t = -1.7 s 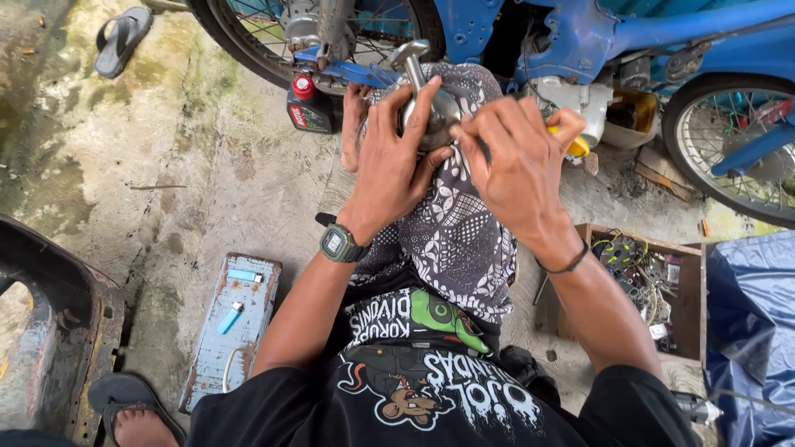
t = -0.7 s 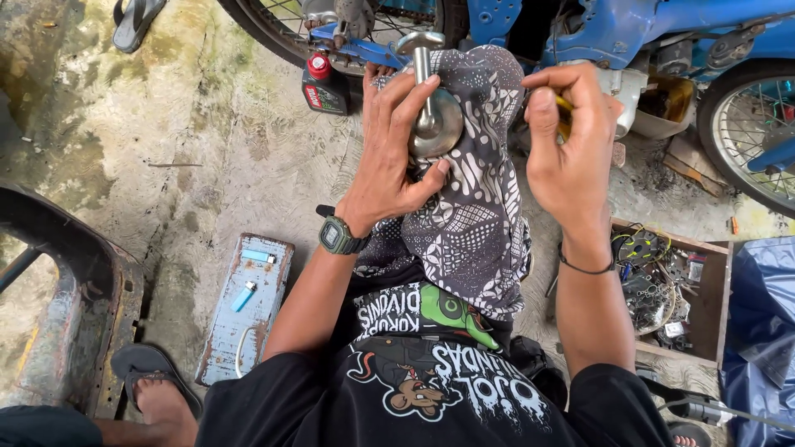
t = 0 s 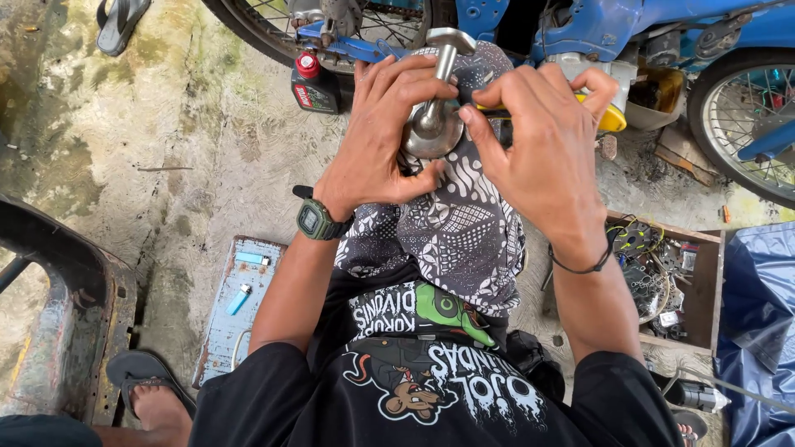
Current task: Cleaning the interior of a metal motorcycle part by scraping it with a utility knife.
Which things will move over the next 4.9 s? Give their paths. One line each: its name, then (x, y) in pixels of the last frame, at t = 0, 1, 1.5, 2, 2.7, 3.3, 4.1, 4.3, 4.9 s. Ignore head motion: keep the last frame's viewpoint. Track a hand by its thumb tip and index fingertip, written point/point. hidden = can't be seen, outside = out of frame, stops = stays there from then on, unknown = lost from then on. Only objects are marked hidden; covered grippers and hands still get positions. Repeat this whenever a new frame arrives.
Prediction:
silver metal part with round base and flanged pipe: (432, 117) (437, 109) (439, 105) (439, 104) (441, 106) (441, 106) (443, 106) (442, 105) (442, 99)
yellow utility knife: (584, 109) (580, 107) (579, 108) (576, 106) (579, 86) (578, 81) (579, 72) (578, 77) (579, 82)
left hand: (446, 164)/(452, 94) (461, 131)/(457, 84) (468, 124)/(458, 76) (469, 121)/(460, 76) (471, 125)/(459, 77) stops
right hand: (465, 104)/(488, 112) (459, 110)/(483, 120) (464, 108)/(485, 114) (464, 107)/(484, 117) (464, 89)/(486, 102) stops

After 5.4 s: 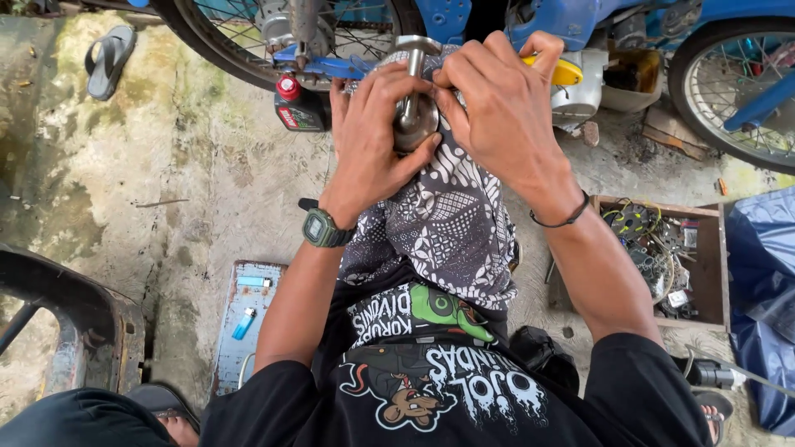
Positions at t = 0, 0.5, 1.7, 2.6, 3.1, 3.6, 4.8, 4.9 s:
silver metal part with round base and flanged pipe: (411, 112) (412, 114) (407, 113) (405, 114) (400, 116) (404, 116) (393, 112) (390, 111)
yellow utility knife: (537, 66) (537, 74) (536, 97) (537, 103) (535, 110) (531, 127) (488, 130) (492, 126)
left hand: (440, 132)/(423, 89) (442, 134)/(411, 77) (438, 130)/(400, 76) (440, 134)/(421, 90) (423, 143)/(416, 89) (426, 138)/(405, 82) (404, 155)/(401, 91) (409, 153)/(398, 96)
right hand: (438, 76)/(452, 89) (430, 86)/(456, 101) (430, 103)/(450, 113) (435, 104)/(450, 114) (427, 113)/(447, 122) (430, 115)/(446, 131) (442, 120)/(455, 125) (456, 121)/(467, 116)

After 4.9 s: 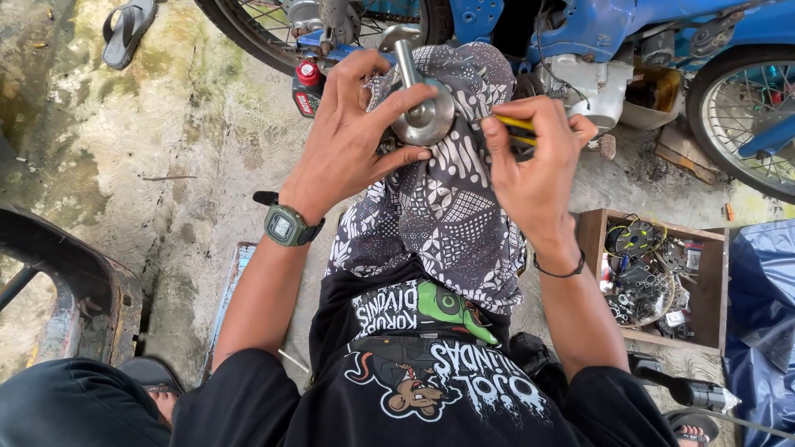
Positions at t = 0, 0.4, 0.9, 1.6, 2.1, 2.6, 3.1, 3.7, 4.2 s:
silver metal part with round base and flanged pipe: (419, 106) (425, 108) (419, 123) (409, 123) (425, 122) (423, 118) (428, 123) stops
yellow utility knife: (520, 129) (657, 143) (537, 145) (533, 141) (554, 125) (560, 126) (564, 121) (557, 137) (561, 128)
left hand: (433, 149)/(429, 91) (443, 178)/(434, 88) (467, 163)/(401, 105) (417, 152)/(408, 85) (439, 148)/(428, 79) (444, 136)/(418, 83) (443, 151)/(419, 84) (432, 140)/(417, 85) (432, 137)/(418, 82)
right hand: (485, 121)/(495, 118) (680, 138)/(684, 130) (457, 125)/(468, 131) (430, 132)/(447, 140) (452, 112)/(470, 135) (458, 115)/(469, 130) (460, 107)/(474, 119) (458, 122)/(471, 132) (459, 108)/(474, 122)

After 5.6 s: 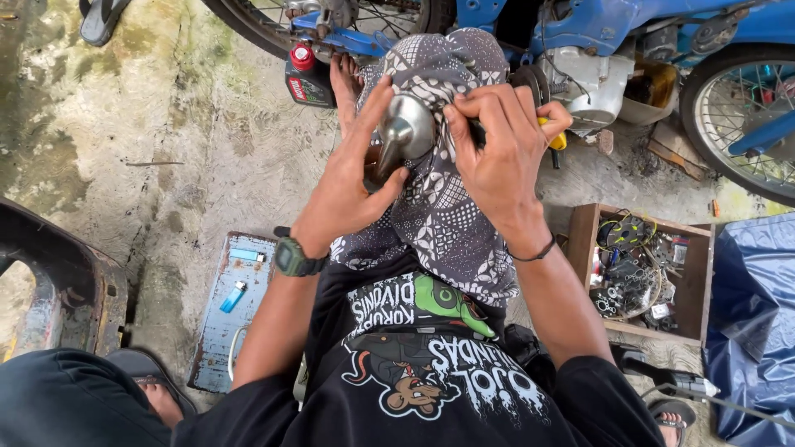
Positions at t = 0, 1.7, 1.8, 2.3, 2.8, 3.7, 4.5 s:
silver metal part with round base and flanged pipe: (401, 134) (443, 131) (441, 130) (399, 123) (402, 124) (402, 125) (482, 186)
yellow utility knife: (545, 127) (715, 383) (682, 334) (563, 179) (481, 99) (458, 131) (578, 201)
left hand: (407, 164)/(392, 92) (437, 155)/(424, 146) (435, 155)/(424, 147) (402, 143)/(393, 135) (385, 128)/(399, 115) (377, 127)/(362, 123) (468, 205)/(443, 163)
right hand: (446, 103)/(460, 116) outside/(785, 407) outside/(767, 340) (609, 149)/(607, 133) (458, 104)/(458, 90) (414, 151)/(443, 132) (572, 225)/(557, 169)

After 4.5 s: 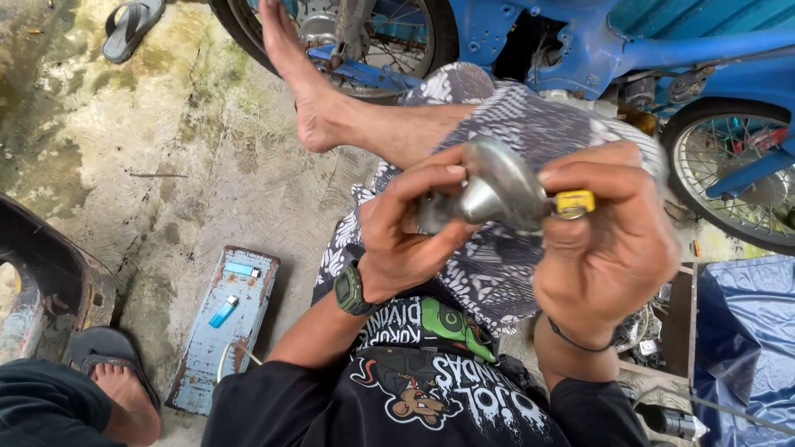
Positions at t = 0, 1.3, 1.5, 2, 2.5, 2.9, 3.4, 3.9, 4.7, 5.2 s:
silver metal part with round base and flanged pipe: (487, 194) (451, 174) (450, 181) (404, 172) (414, 172) (440, 164) (431, 164) (428, 159) (423, 160) (414, 167)
yellow utility knife: (574, 202) (515, 230) (524, 241) (500, 247) (524, 240) (540, 248) (535, 258) (519, 262) (518, 257) (506, 257)
left hand: (473, 212)/(454, 171) (444, 178)/(427, 115) (444, 185)/(423, 113) (391, 163)/(433, 161) (406, 144)/(444, 147) (441, 139)/(478, 155) (444, 136)/(473, 166) (433, 121)/(466, 157) (430, 127)/(461, 161) (407, 140)/(451, 148)
right hand: (569, 220)/(555, 177) (535, 219)/(526, 209) (544, 233)/(526, 206) (480, 236)/(522, 219) (493, 233)/(508, 205) (508, 223)/(517, 203) (479, 215)/(498, 208) (471, 211)/(486, 217) (470, 207)/(486, 211) (462, 203)/(482, 199)

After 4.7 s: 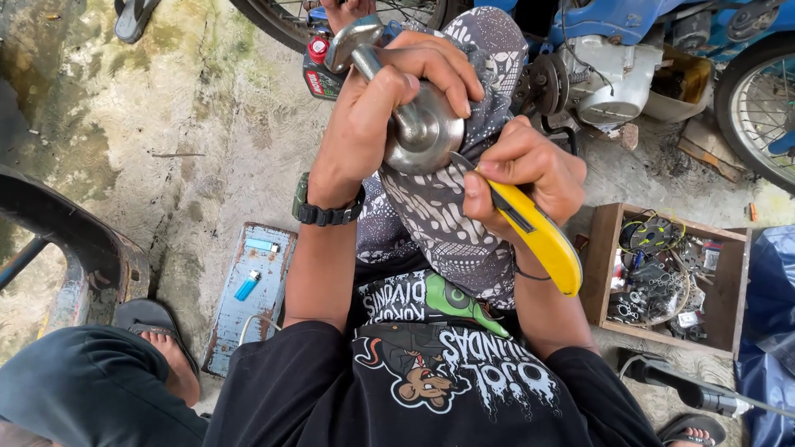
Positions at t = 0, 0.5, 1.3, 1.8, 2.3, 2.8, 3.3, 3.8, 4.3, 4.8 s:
silver metal part with round base and flanged pipe: (412, 119) (405, 128) (397, 142) (397, 141) (402, 111) (401, 104) (401, 102) (402, 104) stops
yellow utility knife: (528, 228) (514, 228) (506, 233) (509, 237) (511, 224) (496, 228) (500, 226) (518, 214) stops
left hand: (416, 78)/(458, 118) (392, 96)/(448, 105) (380, 119)/(435, 114) (378, 116)/(435, 114) (408, 73)/(450, 108) (407, 51)/(455, 102) (403, 46)/(455, 100) (407, 58)/(452, 104) stops
right hand: (472, 173)/(492, 177) (463, 168)/(487, 163) (458, 170)/(480, 178) (457, 170)/(473, 181) (447, 179)/(476, 165) (443, 164)/(469, 172) (444, 163)/(467, 169) (457, 152)/(475, 162) stops

